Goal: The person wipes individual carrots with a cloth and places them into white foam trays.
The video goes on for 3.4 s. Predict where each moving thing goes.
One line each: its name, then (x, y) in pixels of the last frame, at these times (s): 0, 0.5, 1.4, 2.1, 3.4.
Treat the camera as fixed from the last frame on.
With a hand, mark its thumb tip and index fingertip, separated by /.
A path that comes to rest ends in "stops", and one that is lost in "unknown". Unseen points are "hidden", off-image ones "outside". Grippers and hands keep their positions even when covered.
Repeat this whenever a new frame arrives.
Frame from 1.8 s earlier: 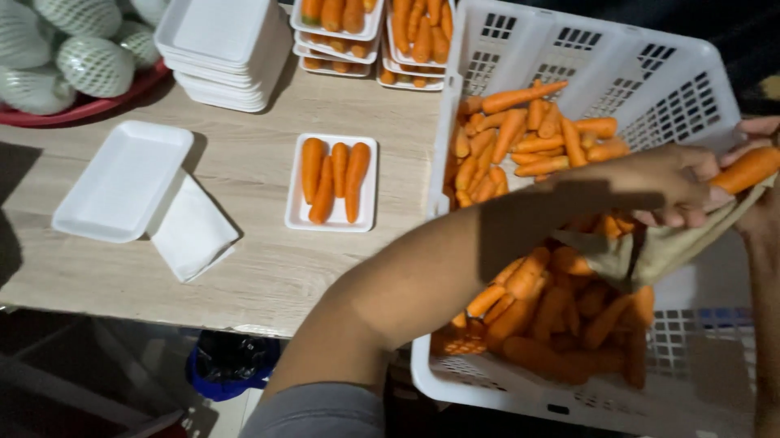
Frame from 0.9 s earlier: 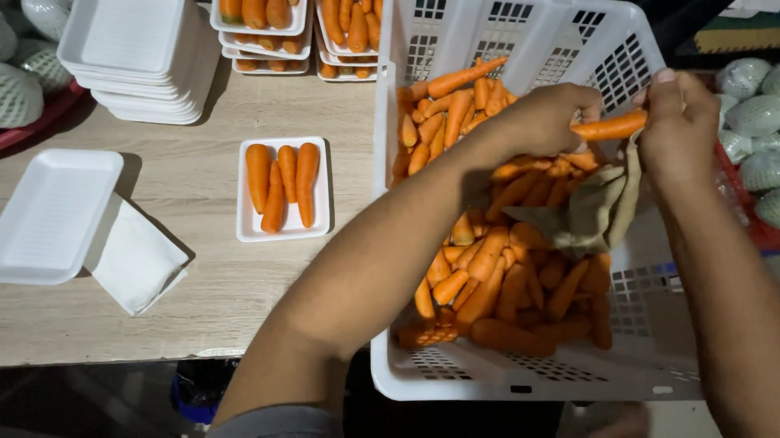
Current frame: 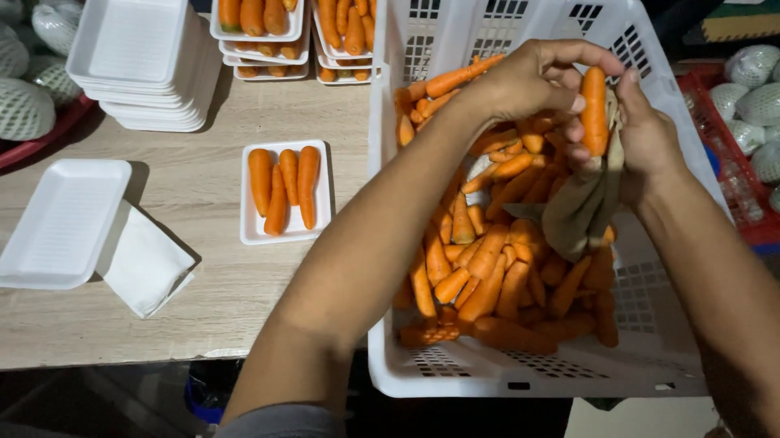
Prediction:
beige wiping cloth: (583, 204) (580, 211) (602, 207) (586, 205) (595, 184)
small slender carrot: (595, 109) (580, 105) (607, 122) (593, 120) (602, 93)
left hand: (575, 105)/(620, 74) (607, 50)/(566, 128) (604, 112)/(596, 121) (607, 107)/(566, 135) (605, 110)/(590, 109)
right hand: (629, 64)/(576, 109) (621, 77)/(611, 105) (596, 86)/(593, 132) (632, 71)/(610, 98) (676, 68)/(629, 80)

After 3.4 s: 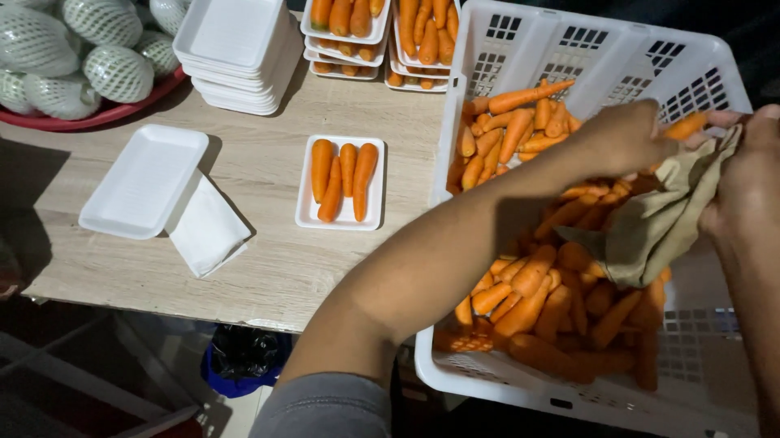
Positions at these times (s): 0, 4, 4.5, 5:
beige wiping cloth: (658, 219) hidden hidden (653, 237)
small slender carrot: (682, 128) hidden hidden (352, 182)
left hand: (684, 145)/(665, 143) (368, 193)/(347, 182) (368, 198)/(349, 192) (520, 112)/(542, 129)

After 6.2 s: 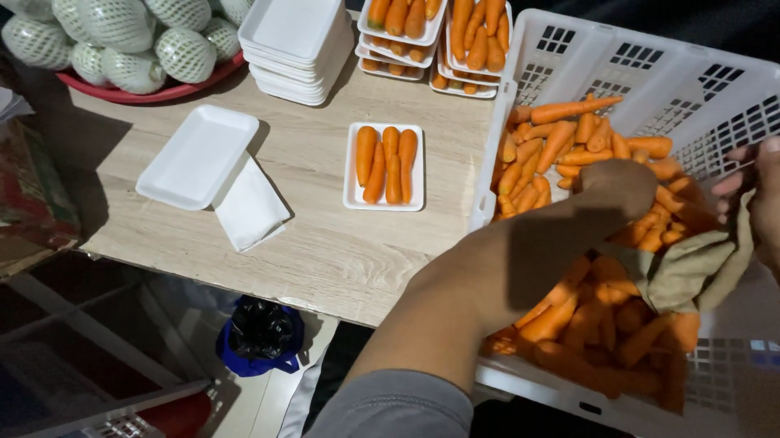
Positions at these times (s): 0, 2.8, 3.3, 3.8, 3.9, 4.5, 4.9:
beige wiping cloth: (695, 268) hidden hidden (717, 270) (722, 270) (710, 273) (720, 270)
left hand: (635, 196)/(630, 204) (738, 188)/(726, 181) (712, 147)/(703, 178) (769, 217)/(774, 183) (771, 213)/(753, 189) (770, 184)/(763, 194) (779, 215)/(779, 191)

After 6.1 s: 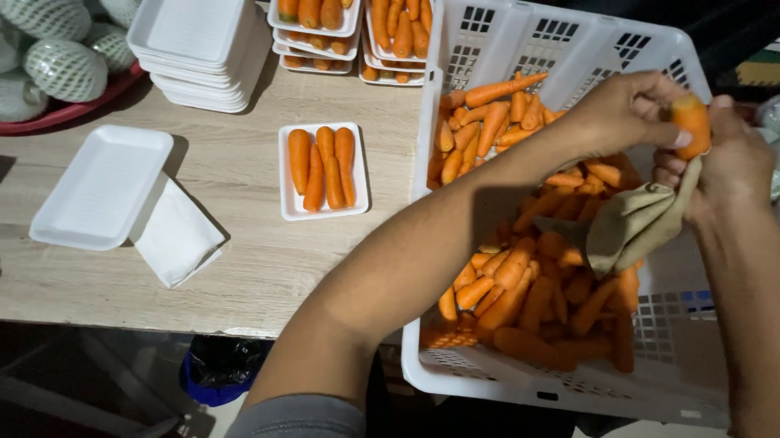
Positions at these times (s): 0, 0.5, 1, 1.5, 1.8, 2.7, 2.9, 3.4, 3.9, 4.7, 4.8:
beige wiping cloth: (636, 224) (634, 225) (617, 230) (625, 231) (622, 228) (631, 223) (629, 225) (625, 226) (631, 218) (632, 233) (634, 230)
tapered carrot with a pale cut end: (691, 127) (690, 117) (644, 138) (670, 155) (666, 147) (685, 142) (688, 138) (677, 123) (652, 135) (670, 151) (672, 144)
left hand: (688, 144)/(693, 110) (708, 121)/(689, 118) (638, 159)/(627, 155) (650, 163)/(691, 145) (676, 181)/(656, 147) (687, 175)/(657, 143) (688, 163)/(668, 143) (685, 149)/(645, 125) (663, 153)/(655, 135) (677, 172)/(652, 141) (683, 165)/(649, 143)
right hand: (723, 95)/(694, 123) (698, 90)/(661, 122) (689, 106)/(652, 109) (692, 104)/(670, 119) (720, 100)/(679, 117) (691, 117)/(674, 121) (666, 131)/(669, 143) (670, 131)/(663, 156) (651, 170)/(648, 118) (711, 95)/(668, 123) (715, 92)/(669, 140)

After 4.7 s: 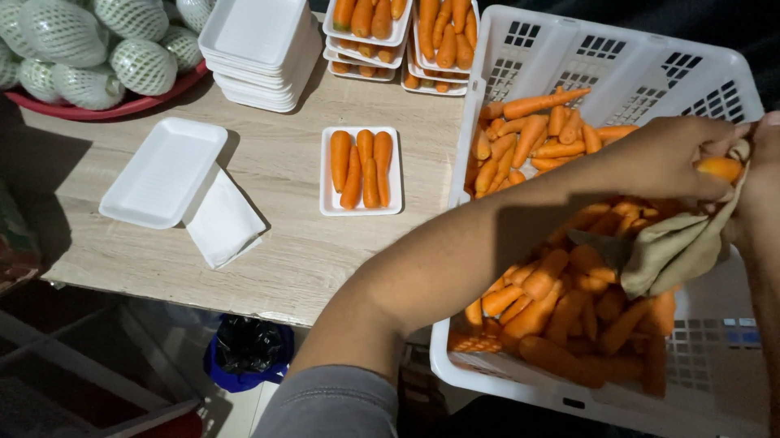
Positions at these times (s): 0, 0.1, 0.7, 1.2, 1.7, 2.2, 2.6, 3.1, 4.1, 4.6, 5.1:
beige wiping cloth: (673, 251) (675, 249) (679, 234) (684, 242) (669, 250) (674, 244) (666, 249) (672, 244) (674, 262) stops
tapered carrot with a pale cut end: (719, 169) (722, 163) (721, 121) (745, 156) (717, 162) (752, 147) (728, 139) (738, 130) (689, 116) (686, 78) (489, 12)
left hand: (725, 190)/(700, 157) (733, 183)/(697, 159) (735, 124)/(713, 132) (732, 173)/(751, 149) (695, 175)/(737, 149) (758, 165)/(758, 158) (742, 122)/(746, 134) (756, 149)/(758, 141) (703, 133)/(658, 117) (708, 85)/(665, 95) (498, 14)/(503, 23)
right hand: (767, 115)/(719, 142) (771, 113)/(718, 160) (763, 129)/(750, 126) (765, 133)/(722, 153) (750, 111)/(708, 130) outside/(741, 121) (776, 115)/(722, 136) (774, 108)/(734, 149) (718, 121)/(678, 161) (690, 131)/(665, 158) (674, 138)/(665, 182)

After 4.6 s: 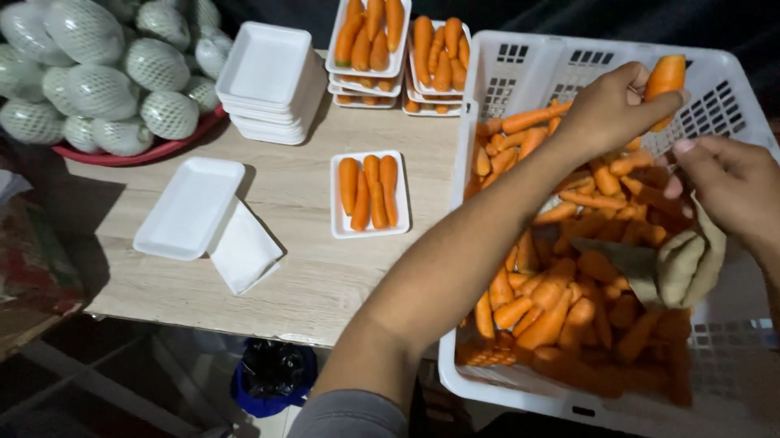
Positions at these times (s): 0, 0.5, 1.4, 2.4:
tapered carrot with a pale cut end: (663, 90) (467, 47) (342, 195) (350, 213)
left hand: (684, 96)/(647, 106) (476, 49)/(483, 55) (345, 195)/(339, 177) (369, 210)/(354, 195)
right hand: (679, 137)/(659, 164) (664, 146)/(661, 188) (658, 155)/(648, 176) (648, 157)/(642, 178)

